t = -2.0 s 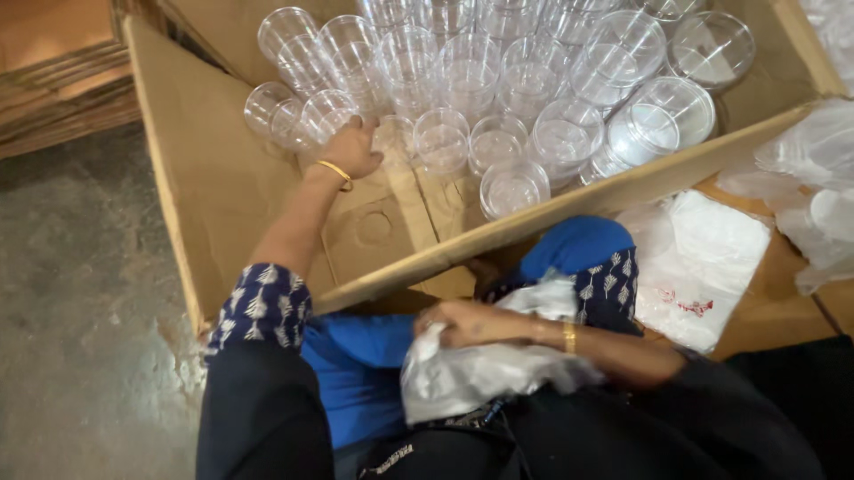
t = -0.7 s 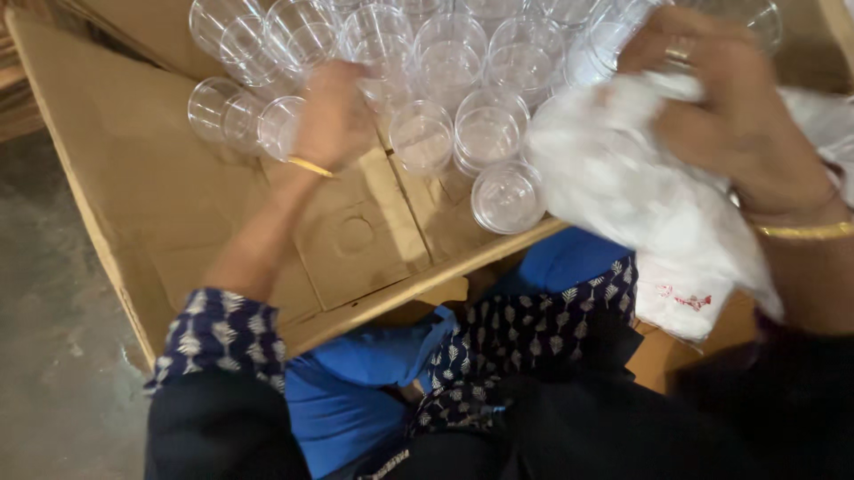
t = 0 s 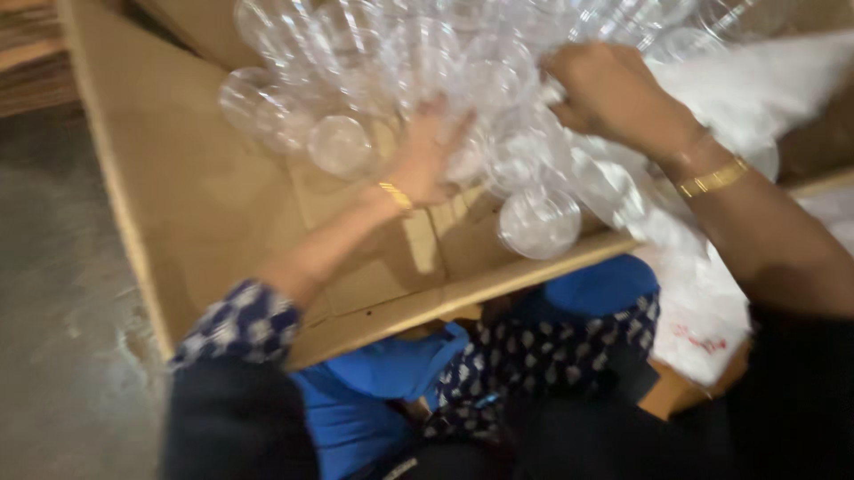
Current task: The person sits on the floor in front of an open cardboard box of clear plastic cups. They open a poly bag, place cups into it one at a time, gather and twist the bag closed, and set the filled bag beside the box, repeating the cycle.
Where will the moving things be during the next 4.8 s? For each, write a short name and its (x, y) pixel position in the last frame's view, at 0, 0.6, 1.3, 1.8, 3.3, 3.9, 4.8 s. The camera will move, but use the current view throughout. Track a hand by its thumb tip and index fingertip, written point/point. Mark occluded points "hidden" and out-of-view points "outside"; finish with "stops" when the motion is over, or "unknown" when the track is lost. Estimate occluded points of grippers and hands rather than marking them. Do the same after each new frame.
bunch of poly bags: (654, 160) (657, 225) (625, 112) (750, 225) (765, 191) (810, 186) (780, 271)
clear plastic cup: (250, 99) (287, 111) (371, 105) (575, 206) (544, 212) stops
clear plastic cup: (270, 23) (270, 23) (270, 23) (270, 23) (270, 23) (270, 23) outside
left hand: (468, 190)/(485, 97) (311, 146)/(276, 86) (389, 142)/(348, 68) (522, 240)/(589, 196) (480, 142)/(489, 52) (465, 65)/outside (365, 35)/outside
right hand: (557, 105)/(548, 77) (658, 164)/(658, 141) (472, 173)/(474, 72) (707, 167)/(735, 112) (678, 155)/(738, 49) (642, 217)/(648, 148) (801, 206)/(805, 178)

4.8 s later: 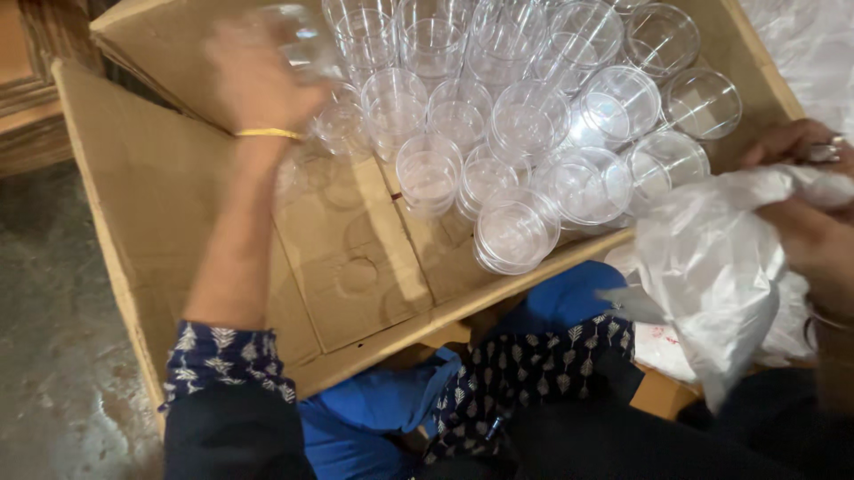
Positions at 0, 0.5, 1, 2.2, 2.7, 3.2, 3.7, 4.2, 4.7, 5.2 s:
bunch of poly bags: (714, 260) (681, 247) (628, 226) (630, 230) (629, 233) (623, 225) (610, 224) (572, 207) (579, 215) (734, 306)
clear plastic cup: (339, 120) (339, 120) (348, 159) (352, 182) (352, 182) (357, 185) (429, 157) (419, 161) stops
clear plastic cup: hidden (273, 103) (273, 103) (280, 104) (386, 81) (386, 69) (386, 69) (386, 69) (386, 69) hidden
clear plastic cup: hidden hidden hidden hidden (288, 121) (288, 121) (288, 121) (293, 123) (306, 142) (499, 177)
left hand: (338, 90)/(280, 27) (387, 88)/(376, 42) (353, 185)/(334, 124) (313, 132)/(259, 72) (396, 124)/(368, 48) (365, 215)/(358, 159) (432, 186)/(415, 123) (327, 147)/(299, 105) (321, 158)/(286, 109) (498, 211)/(509, 145)
right hand: (720, 204)/(719, 181) (695, 178)/(712, 179) (630, 166)/(638, 171) (627, 168)/(628, 162) (620, 159)/(623, 158) (613, 157)/(622, 160) (598, 159)/(598, 154) (565, 171)/(553, 145) (597, 194)/(597, 163) (782, 277)/(811, 241)

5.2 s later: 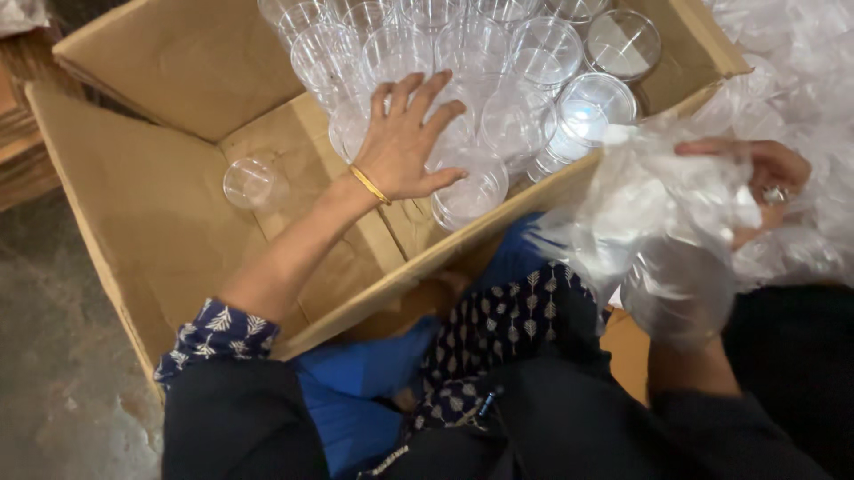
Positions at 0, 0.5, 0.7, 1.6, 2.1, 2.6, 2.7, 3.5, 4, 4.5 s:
bunch of poly bags: (654, 220) (652, 242) (628, 251) (577, 286) (573, 295) (581, 323) (573, 321) (570, 336) (564, 335) (605, 352)
clear poly bag: hidden hidden hidden hidden hidden hidden hidden (557, 386) (552, 378) (557, 348)
clear plastic cup: (434, 133) (439, 114) (439, 114) hidden hidden hidden hidden hidden hidden hidden
clear plastic cup: (251, 183) (252, 184) (255, 188) (414, 89) hidden hidden hidden hidden hidden hidden
left hand: (448, 171)/(445, 105) (296, 223)/(262, 174) (296, 218)/(266, 170) (403, 144)/(388, 39) (577, 266)/(587, 207) (537, 297)/(550, 280) (517, 277)/(529, 275) (550, 296)/(542, 290) (566, 314)/(551, 299) (494, 253)/(492, 246)
right hand: (689, 185)/(711, 147) (672, 221)/(692, 189) (658, 207)/(677, 175) (613, 224)/(612, 222) (604, 232)/(615, 231) (606, 265)/(612, 271) (617, 261)/(619, 265) (571, 269)/(599, 269) (577, 256)/(569, 264) (609, 230)/(603, 243)

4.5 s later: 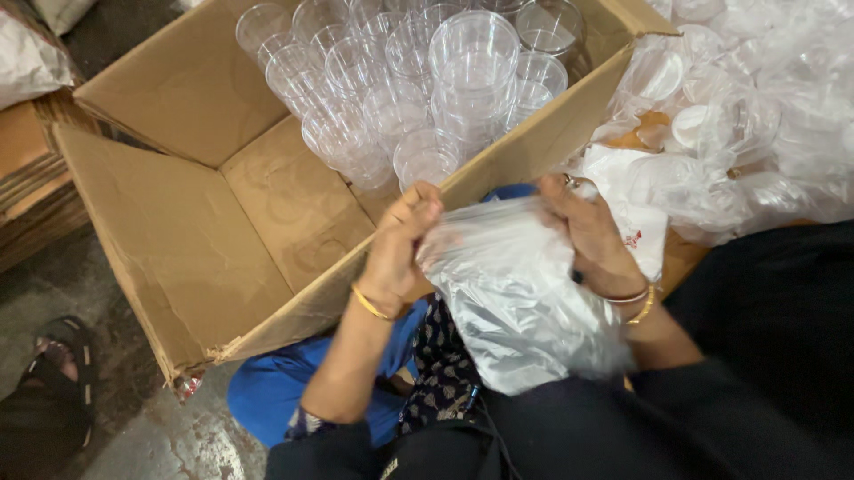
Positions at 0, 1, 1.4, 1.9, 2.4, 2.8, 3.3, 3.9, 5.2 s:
bunch of poly bags: (560, 293) (555, 228) (584, 126) (572, 177) (646, 190) (616, 202) (561, 256) (531, 258) (577, 279)
clear poly bag: (514, 293) (508, 193) (529, 308) (486, 286) hidden hidden hidden hidden hidden
clear plastic cup: (474, 53) (491, 114) (518, 312) (479, 284) hidden hidden hidden hidden hidden
left hand: (444, 211)/(443, 206) (424, 119)/(446, 97) (501, 243)/(524, 241) (461, 290)/(485, 248) (573, 181)/(552, 143) (568, 211)/(564, 149) (528, 197)/(512, 210) (503, 210)/(502, 212) (413, 232)/(397, 234)
right hand: (545, 178)/(545, 193) (553, 90)/(551, 93) (513, 162)/(510, 166) (654, 132)/(653, 143) (694, 187)/(698, 201) (649, 184)/(653, 199) (567, 221)/(576, 174) (537, 201)/(569, 196) (539, 205)/(568, 210)

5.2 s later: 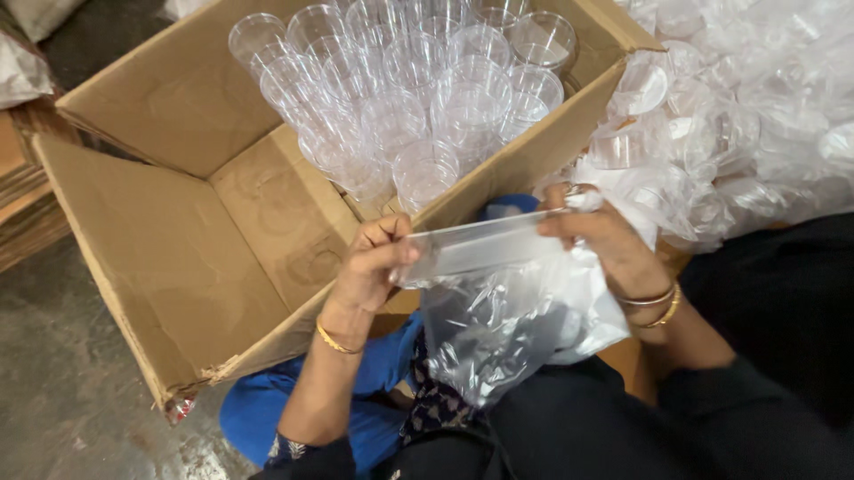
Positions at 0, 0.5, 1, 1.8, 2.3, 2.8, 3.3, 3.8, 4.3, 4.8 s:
bunch of poly bags: (580, 293) (569, 199) (550, 247) (569, 238) (564, 245) (515, 262) (530, 347) (508, 275) (470, 242) (470, 262)
clear poly bag: (487, 300) (485, 147) (492, 267) (472, 133) (686, 141) hidden hidden hidden hidden hidden
clear plastic cup: (474, 93) (478, 112) (484, 264) (482, 140) (688, 144) hidden hidden hidden hidden hidden
left hand: (415, 249)/(399, 251) (442, 98)/(427, 83) (466, 220)/(502, 199) (457, 134)/(433, 102) (595, 123)/(564, 59) (507, 285)/(503, 208) (457, 236)/(453, 229) (456, 263)/(455, 252) (457, 267)/(445, 238) (442, 243)/(443, 234)
right hand: (541, 220)/(569, 225) (514, 119)/(519, 98) (507, 138)/(505, 145) (493, 220)/(500, 187) (491, 226)/(493, 207) (511, 228)/(516, 214) outside/(684, 436) (508, 263)/(497, 203) (497, 215)/(496, 213) (490, 215)/(496, 201)

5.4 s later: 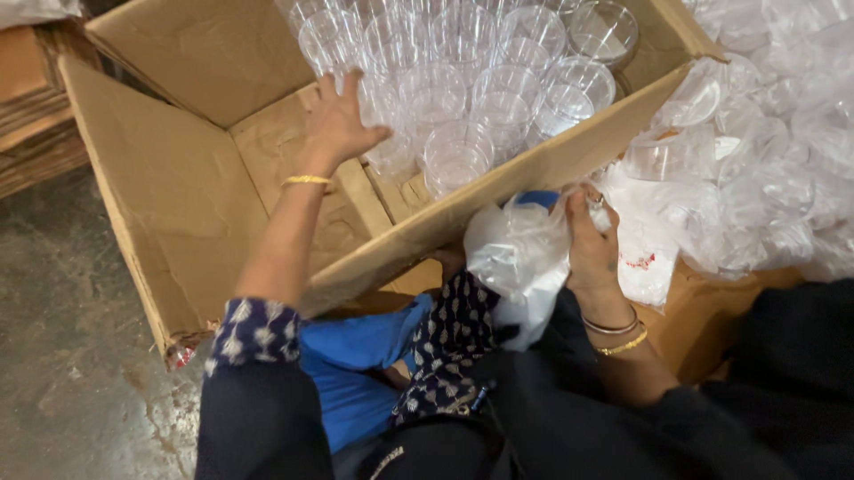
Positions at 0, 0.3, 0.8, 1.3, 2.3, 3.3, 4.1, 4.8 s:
bunch of poly bags: (523, 260) (538, 262) (528, 260) (525, 258) (513, 262) (517, 258) (511, 255) (502, 256)
clear plastic cup: (367, 107) (368, 100) (468, 139) (468, 139) (468, 139) hidden hidden hidden
clear plastic cup: hidden hidden hidden (387, 140) (392, 156) (454, 116) (466, 124) (466, 124)
clear plastic cup: hidden hidden hidden hidden hidden (410, 160) (396, 171) (432, 38)
left hand: (388, 133)/(356, 67) (386, 130)/(351, 74) (396, 148)/(408, 90) (379, 158)/(362, 108) (388, 181)/(389, 127) (423, 114)/(414, 53) (402, 198)/(391, 149) (433, 83)/(424, 14)
right hand: (579, 194)/(563, 194) (596, 193)/(581, 197) (579, 199)/(565, 202) (570, 203)/(560, 206) (550, 213)/(544, 223) (545, 220)/(539, 224) (536, 215)/(539, 220) (561, 206)/(545, 225)

